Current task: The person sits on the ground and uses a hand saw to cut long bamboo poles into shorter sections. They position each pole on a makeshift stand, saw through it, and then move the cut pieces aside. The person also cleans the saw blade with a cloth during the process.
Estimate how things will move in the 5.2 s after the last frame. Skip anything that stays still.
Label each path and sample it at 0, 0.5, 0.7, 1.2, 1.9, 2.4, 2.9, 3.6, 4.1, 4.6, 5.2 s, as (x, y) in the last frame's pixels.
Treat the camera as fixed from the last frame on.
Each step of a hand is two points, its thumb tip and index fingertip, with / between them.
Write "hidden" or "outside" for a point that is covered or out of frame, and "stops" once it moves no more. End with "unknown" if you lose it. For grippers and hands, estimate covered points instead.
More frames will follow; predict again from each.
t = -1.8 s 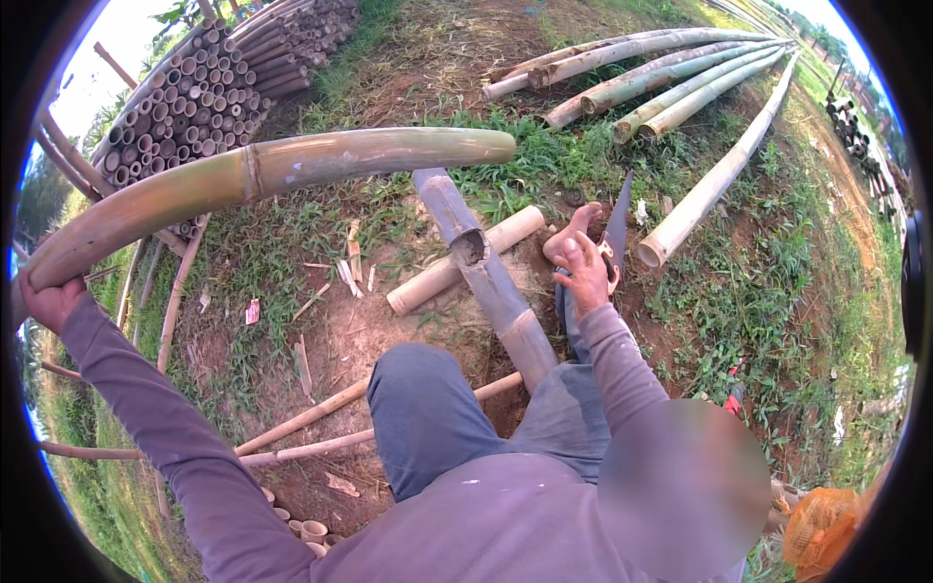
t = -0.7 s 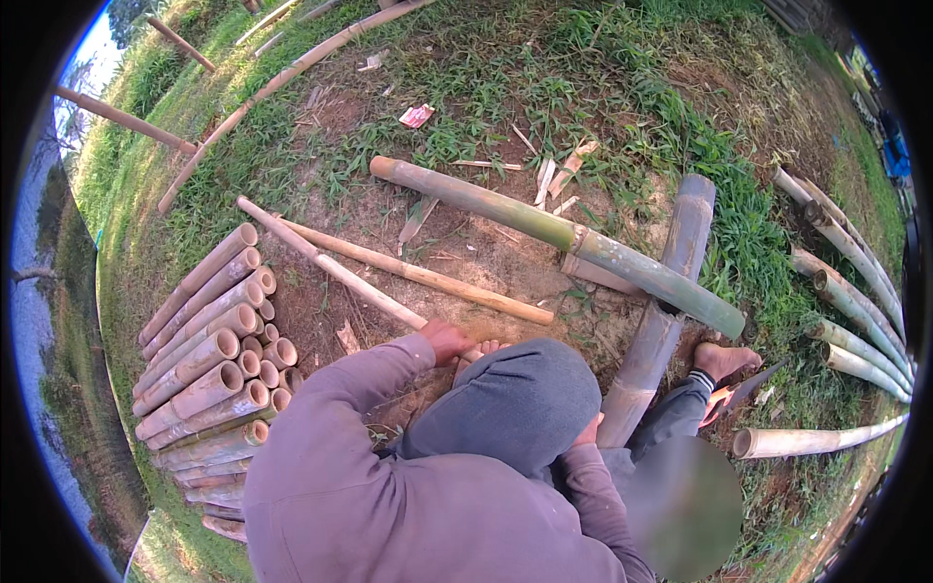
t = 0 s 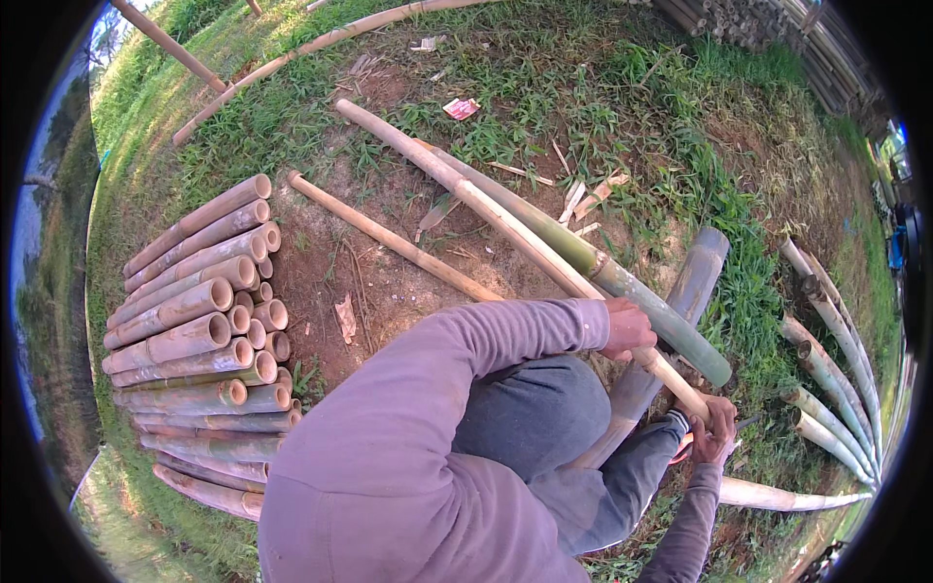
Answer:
green bamboo pole: (583, 255) (583, 255) (583, 255) (583, 255) (583, 255) (535, 238) (550, 252) (574, 261) (554, 250) (567, 256) (582, 274)
pale bamboo strip: (510, 226) (512, 270) (516, 269) (454, 277) stops
yellow-tan bamboo strip: (408, 251) (425, 259) (409, 279) (390, 274) (540, 242) (575, 240) (593, 259) (610, 264) (572, 236) (584, 241) (608, 262)
orange-handled hand saw: (741, 429) (741, 429) (741, 429) (741, 429) (741, 429) (741, 429) (715, 439) stops
left hand: (618, 353)/(633, 341) (461, 302)/(471, 281) (442, 316)/(450, 307) (451, 325)/(456, 302) (594, 321)/(602, 295) (604, 294)/(620, 268) (626, 312)/(644, 284) (645, 324)/(663, 308) (629, 306)/(642, 292) (643, 314)/(653, 300) (657, 320)/(667, 311)
right hand: (692, 421)/(708, 402) (599, 379)/(619, 362) (597, 372)/(616, 356) (564, 379)/(593, 355) (624, 345)/(639, 316) (639, 314)/(652, 295) (680, 424)/(691, 430) (675, 369)/(699, 348) (674, 343)/(684, 324) (683, 349)/(691, 334) (697, 381)/(712, 379)

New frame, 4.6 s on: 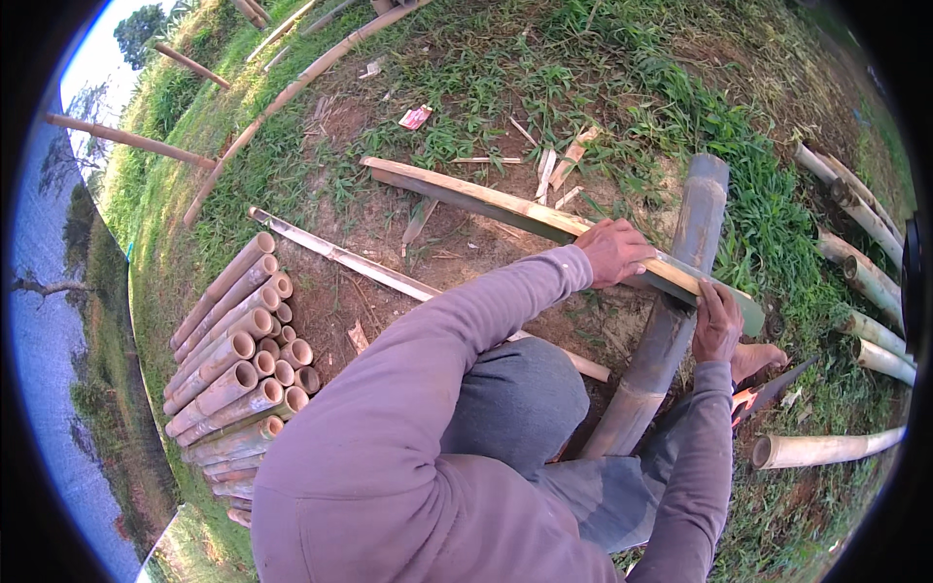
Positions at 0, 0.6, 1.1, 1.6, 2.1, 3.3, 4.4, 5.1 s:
green bamboo pole: (547, 232) (557, 244) (543, 237) (535, 233) (537, 234) (558, 238) (575, 233) (601, 252)
yellow-tan bamboo strip: (539, 213) (668, 247) (702, 275) (700, 279) (703, 285) (622, 255) (559, 331) (559, 331)
orange-handled hand saw: (761, 395) (761, 395) (762, 387) (755, 388) (770, 407) (686, 373) (697, 352) (722, 348)
left hand: (638, 270)/(647, 252) (656, 273)/(667, 259) (650, 272)/(661, 256) (648, 272)/(659, 253) (648, 274)/(661, 256) (659, 275)/(670, 258) (561, 248)/(578, 209) (603, 272)/(618, 232)
right hand: (698, 298)/(701, 278) (726, 329)/(744, 323) (726, 386)/(727, 398) (722, 380)/(723, 389) (751, 398)/(748, 406) (644, 432)/(661, 425) (661, 412)/(687, 403) (694, 406)/(720, 393)

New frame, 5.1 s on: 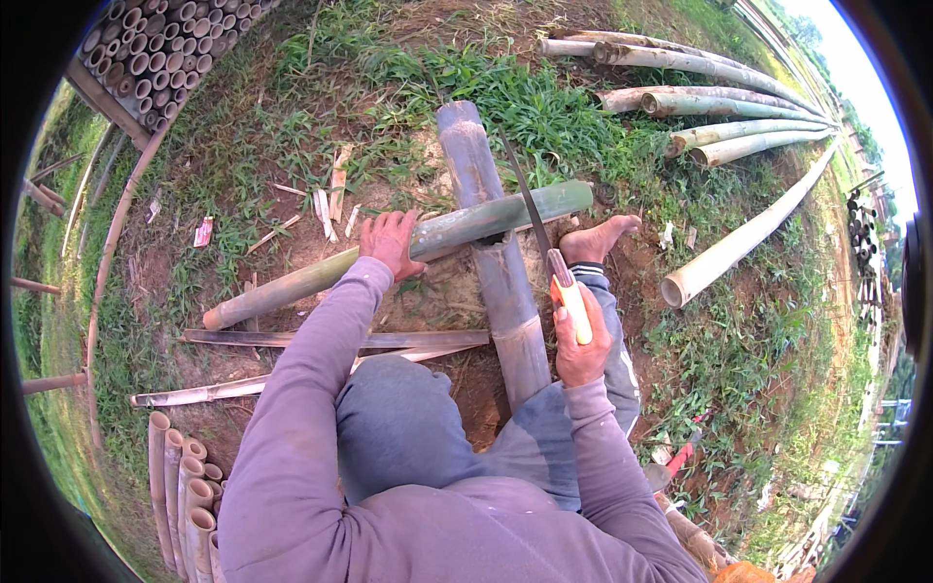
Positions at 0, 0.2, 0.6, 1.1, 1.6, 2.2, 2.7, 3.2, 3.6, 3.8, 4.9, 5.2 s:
green bamboo pole: (415, 243) (420, 240) (421, 241) (424, 241) (424, 242) (434, 234) stops
orange-handled hand saw: (547, 248) (550, 246) (551, 259) (557, 284) (567, 299) (554, 223) (572, 273) (586, 301) (558, 254) (571, 282) (563, 260) (557, 242)
right hand: (563, 310)/(580, 283) (569, 310)/(585, 283) (574, 330)/(592, 303) (580, 363)/(596, 335) (592, 378)/(608, 351) (577, 270)/(583, 249) (604, 334)/(613, 307) (615, 369)/(624, 341) (588, 316)/(599, 290) (603, 347)/(612, 319) (596, 329)/(610, 302) (581, 306)/(592, 283)

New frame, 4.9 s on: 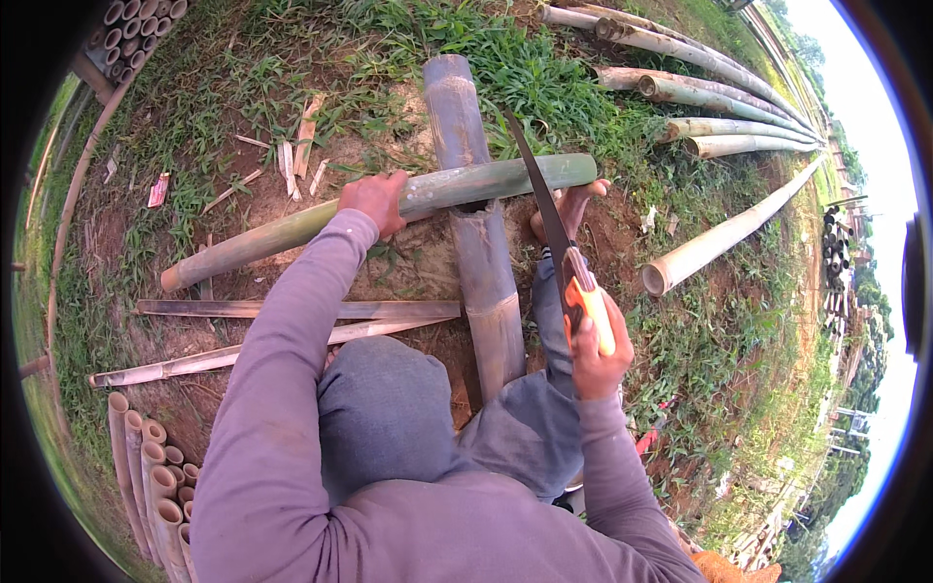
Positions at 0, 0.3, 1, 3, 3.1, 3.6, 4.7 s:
orange-handled hand saw: (557, 238) (550, 216) (548, 172) (556, 253) (555, 234) (552, 212) (547, 214)
left hand: (403, 220)/(399, 185) (399, 222)/(394, 187) (419, 216)/(410, 183) (416, 218)/(408, 186) (416, 221)/(410, 186) (424, 217)/(419, 184) (422, 212)/(415, 182)
right hand: (588, 316)/(603, 288) (572, 289)/(584, 265) (562, 240)/(582, 215) (568, 351)/(592, 324) (566, 316)/(591, 289) (569, 292)/(588, 264) (565, 298)/(586, 272)

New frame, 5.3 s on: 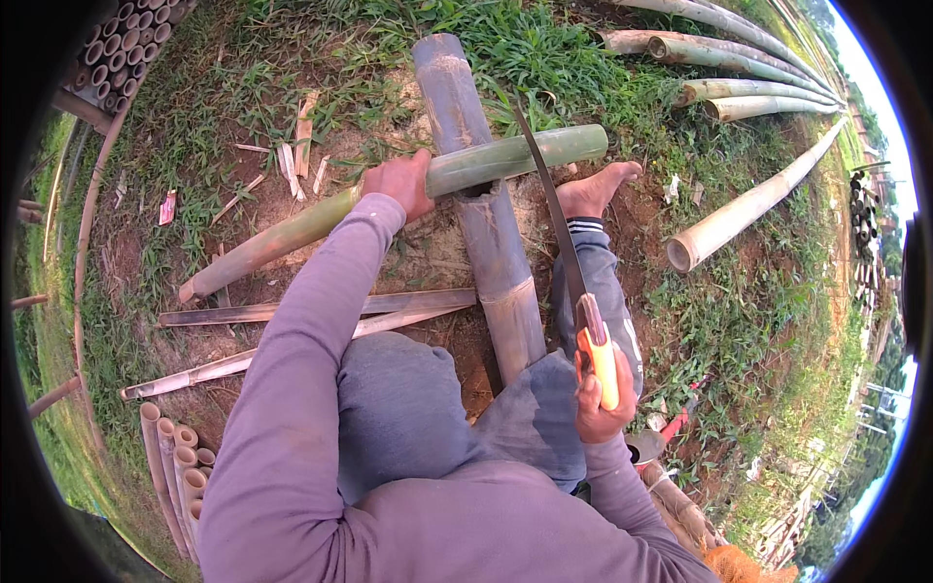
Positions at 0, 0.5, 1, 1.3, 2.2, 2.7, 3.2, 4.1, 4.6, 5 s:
orange-handled hand saw: (571, 267) (574, 270) (550, 184) (553, 178) (548, 157) (550, 167) (549, 171) (551, 168) (553, 167) (565, 231)
right hand: (588, 366)/(610, 332) (591, 367)/(615, 336) (570, 271)/(591, 237) (579, 267)/(598, 234) (569, 247)/(587, 216) (569, 253)/(588, 224) (568, 254)/(589, 223) (575, 247)/(596, 217) (571, 259)/(592, 230) (582, 318)/(605, 287)

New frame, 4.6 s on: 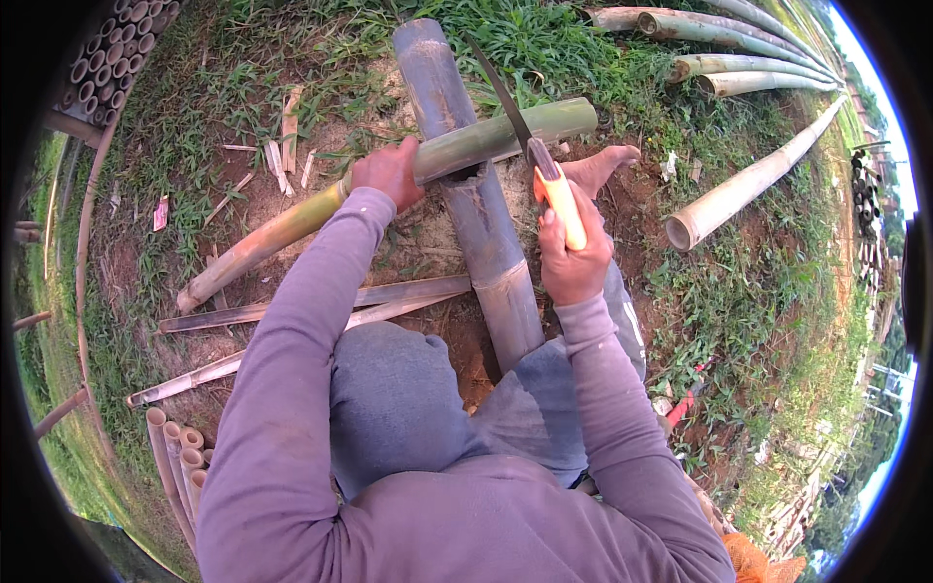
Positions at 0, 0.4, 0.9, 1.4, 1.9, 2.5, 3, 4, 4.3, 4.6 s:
green bamboo pole: (418, 162) (417, 163) (417, 163) (417, 165) (416, 163) (406, 165) (403, 164) (397, 168) stops
orange-handled hand saw: (528, 143) (546, 208) (537, 187) (528, 149) (523, 138) (519, 151) (525, 180) (617, 197) (643, 197) (632, 201)
right hand: (554, 236)/(574, 205) (570, 298)/(592, 264) (561, 276)/(583, 244) (554, 223)/(573, 193) (548, 209)/(566, 181) (552, 228)/(570, 197) (557, 270)/(575, 238) (616, 237)/(645, 217) (608, 212)/(632, 198) (564, 137)/(592, 120)

